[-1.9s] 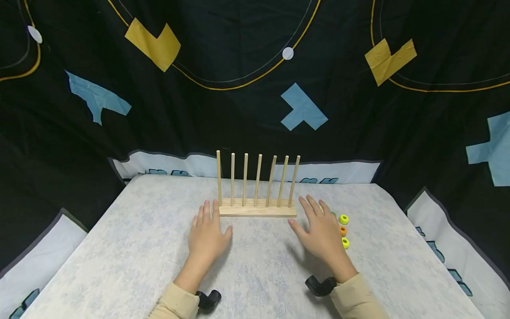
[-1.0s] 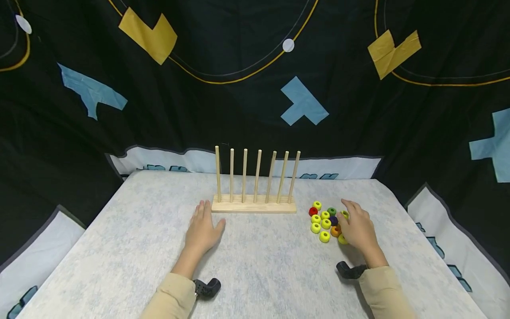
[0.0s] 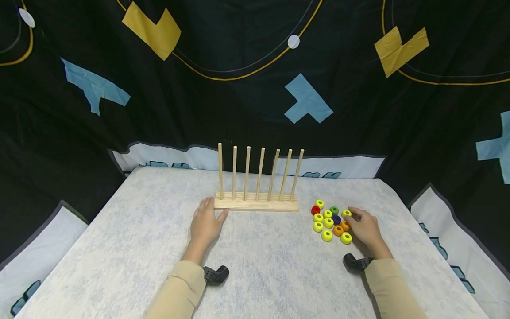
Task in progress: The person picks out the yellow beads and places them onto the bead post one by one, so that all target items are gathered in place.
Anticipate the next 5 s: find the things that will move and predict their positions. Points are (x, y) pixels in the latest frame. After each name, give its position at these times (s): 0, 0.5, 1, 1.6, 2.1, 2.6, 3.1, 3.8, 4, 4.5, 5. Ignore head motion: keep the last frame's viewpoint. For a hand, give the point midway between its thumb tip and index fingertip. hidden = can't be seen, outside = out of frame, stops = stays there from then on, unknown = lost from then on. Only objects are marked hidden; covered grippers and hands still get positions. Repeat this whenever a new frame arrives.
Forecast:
yellow bead: (347, 214) (346, 212) (341, 205) (310, 176) (260, 155) (228, 141) (215, 140) (213, 146) (213, 146) (222, 195) (222, 195)
right hand: (339, 211) (337, 210) (332, 203) (301, 175) (253, 155) (223, 140) (212, 139) (212, 144) (212, 145) (215, 146) (227, 137)

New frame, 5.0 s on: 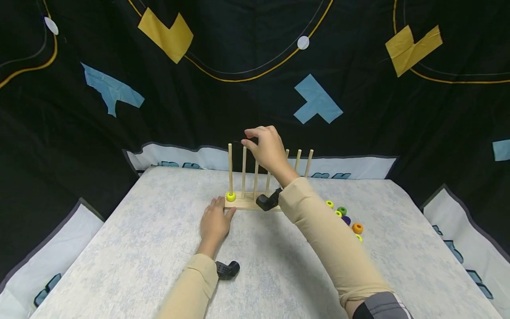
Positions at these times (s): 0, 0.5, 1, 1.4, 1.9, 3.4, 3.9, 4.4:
yellow bead: (330, 204) (330, 204) (330, 204) (330, 204) (330, 204) (329, 203) (328, 202) (319, 190)
right hand: (237, 137) (281, 135) (328, 146) (336, 171) (329, 195) (320, 201) (320, 200) (310, 189)

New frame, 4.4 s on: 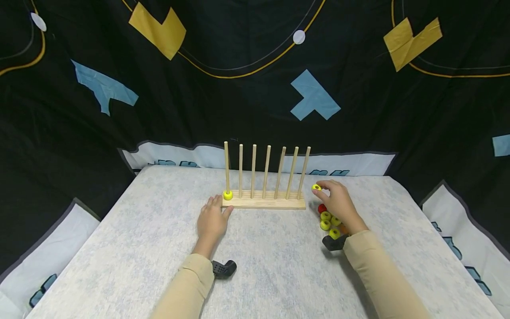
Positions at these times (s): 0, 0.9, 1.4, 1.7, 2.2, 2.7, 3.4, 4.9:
yellow bead: (316, 188) (269, 168) (246, 149) (236, 143) (227, 139) (226, 144) (228, 191) (228, 191)
right hand: (308, 186) (261, 168) (238, 149) (228, 142) (220, 138) (218, 144) (224, 139) (323, 185)

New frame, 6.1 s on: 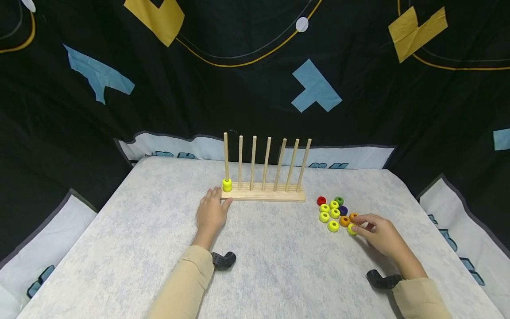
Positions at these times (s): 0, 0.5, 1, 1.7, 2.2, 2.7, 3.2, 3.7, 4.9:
yellow bead: (351, 229) (353, 229) (354, 220) (323, 170) (281, 142) (249, 132) (229, 130) (226, 134) (227, 178)
right hand: (343, 223) (343, 228) (343, 218) (315, 170) (273, 143) (242, 131) (224, 130) (219, 134) (220, 138)

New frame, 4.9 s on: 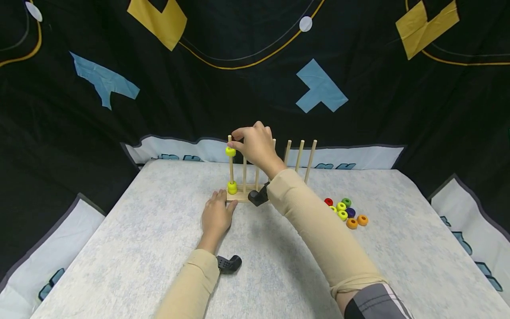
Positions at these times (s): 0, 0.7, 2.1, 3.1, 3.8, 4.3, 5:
yellow bead: (331, 219) (331, 219) (331, 219) (330, 219) (328, 214) (311, 187) (269, 151)
right hand: (224, 141) (244, 134) (323, 187) (324, 215) (319, 213) (301, 186) (261, 151)

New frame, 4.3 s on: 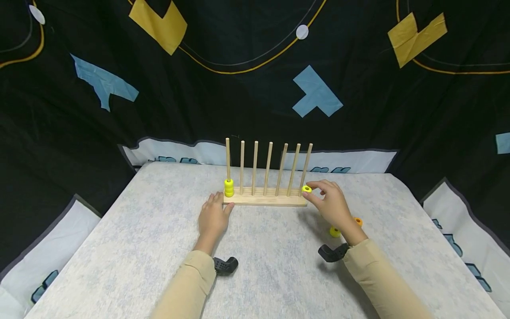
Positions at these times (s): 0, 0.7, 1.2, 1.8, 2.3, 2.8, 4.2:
yellow bead: (307, 190) (265, 154) (241, 141) (229, 136) (227, 139) (229, 178) (229, 178)
right hand: (297, 188) (258, 154) (234, 140) (224, 135) (221, 137) (224, 140) (309, 185)

